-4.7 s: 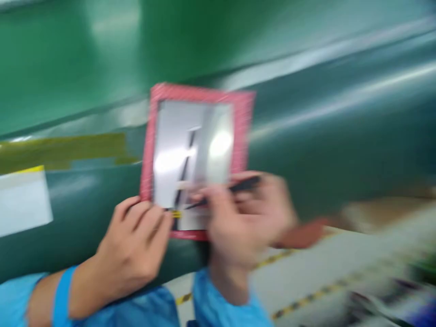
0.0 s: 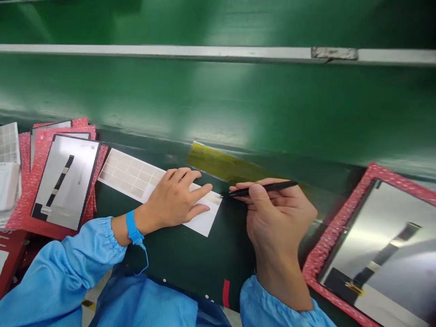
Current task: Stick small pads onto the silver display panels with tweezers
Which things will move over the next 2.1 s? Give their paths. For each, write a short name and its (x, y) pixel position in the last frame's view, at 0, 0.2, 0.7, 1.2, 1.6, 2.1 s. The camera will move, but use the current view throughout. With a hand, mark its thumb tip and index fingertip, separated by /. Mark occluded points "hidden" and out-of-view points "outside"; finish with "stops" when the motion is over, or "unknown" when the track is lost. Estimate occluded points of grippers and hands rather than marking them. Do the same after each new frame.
black tweezers: (262, 189) (262, 191) (260, 192) (260, 191) (261, 193) outside
small gray adhesive pad: (214, 197) (214, 197) (214, 197) (214, 197) (215, 198) (426, 293)
left hand: (206, 208)/(208, 189) (207, 208)/(209, 192) (208, 208)/(210, 192) (208, 209)/(209, 193) (207, 208)/(210, 191) (250, 227)/(249, 219)
right hand: (250, 183)/(257, 186) (251, 182)/(259, 187) (251, 183)/(258, 186) (248, 183)/(256, 187) (248, 186)/(258, 187) outside

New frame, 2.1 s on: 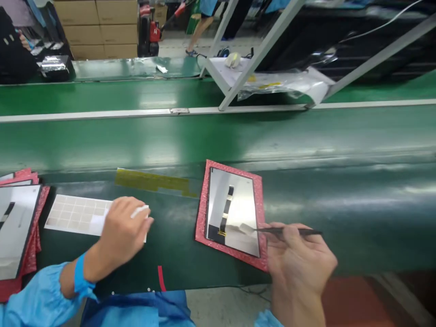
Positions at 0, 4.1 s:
black tweezers: (286, 231) (277, 211)
left hand: (153, 219)/(154, 214) (224, 230)/(230, 219)
right hand: (277, 221)/(284, 226) (266, 204)/(272, 208)

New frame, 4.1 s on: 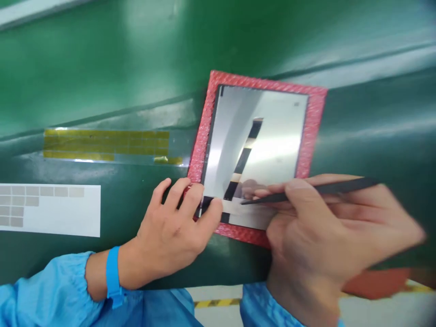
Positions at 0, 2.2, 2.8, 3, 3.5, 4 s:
black tweezers: (310, 192) (259, 164) (257, 168) (257, 169) (279, 172) (283, 172)
silver display panel with red bubble sleeve: (253, 159) (253, 159) (209, 162) (206, 156) (218, 154) (228, 152)
right hand: (289, 176)/(302, 184) (280, 154)/(263, 155) (284, 158)/(270, 155) (294, 159)/(275, 157) (310, 162)/(286, 156) (333, 164)/(298, 157)

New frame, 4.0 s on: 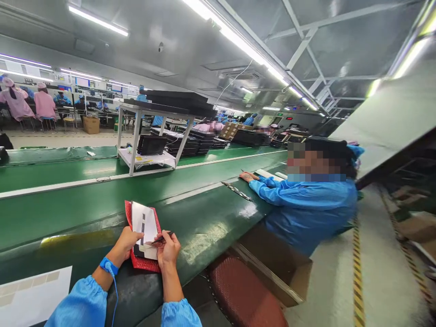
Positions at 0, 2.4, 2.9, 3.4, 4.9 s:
black tweezers: (161, 238) hidden hidden (156, 263) (134, 231)
silver display panel with red bubble sleeve: (144, 233) (37, 288) outside outside hidden
left hand: (147, 230)/(147, 230) outside/(24, 306) unknown

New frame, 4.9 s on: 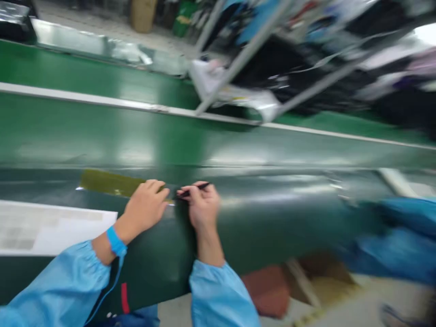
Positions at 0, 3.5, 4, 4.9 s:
black tweezers: (193, 190) (234, 161) (233, 156) (221, 156)
right hand: (194, 186)/(199, 187) (238, 154)/(233, 160) (233, 152)/(228, 158) (221, 148)/(215, 155)

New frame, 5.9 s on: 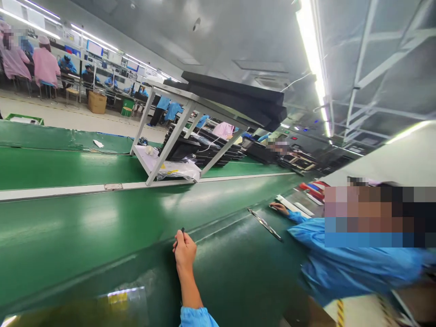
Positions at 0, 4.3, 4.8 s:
left hand: (199, 261)/(192, 244) outside/(187, 309) (194, 258)/(190, 249)

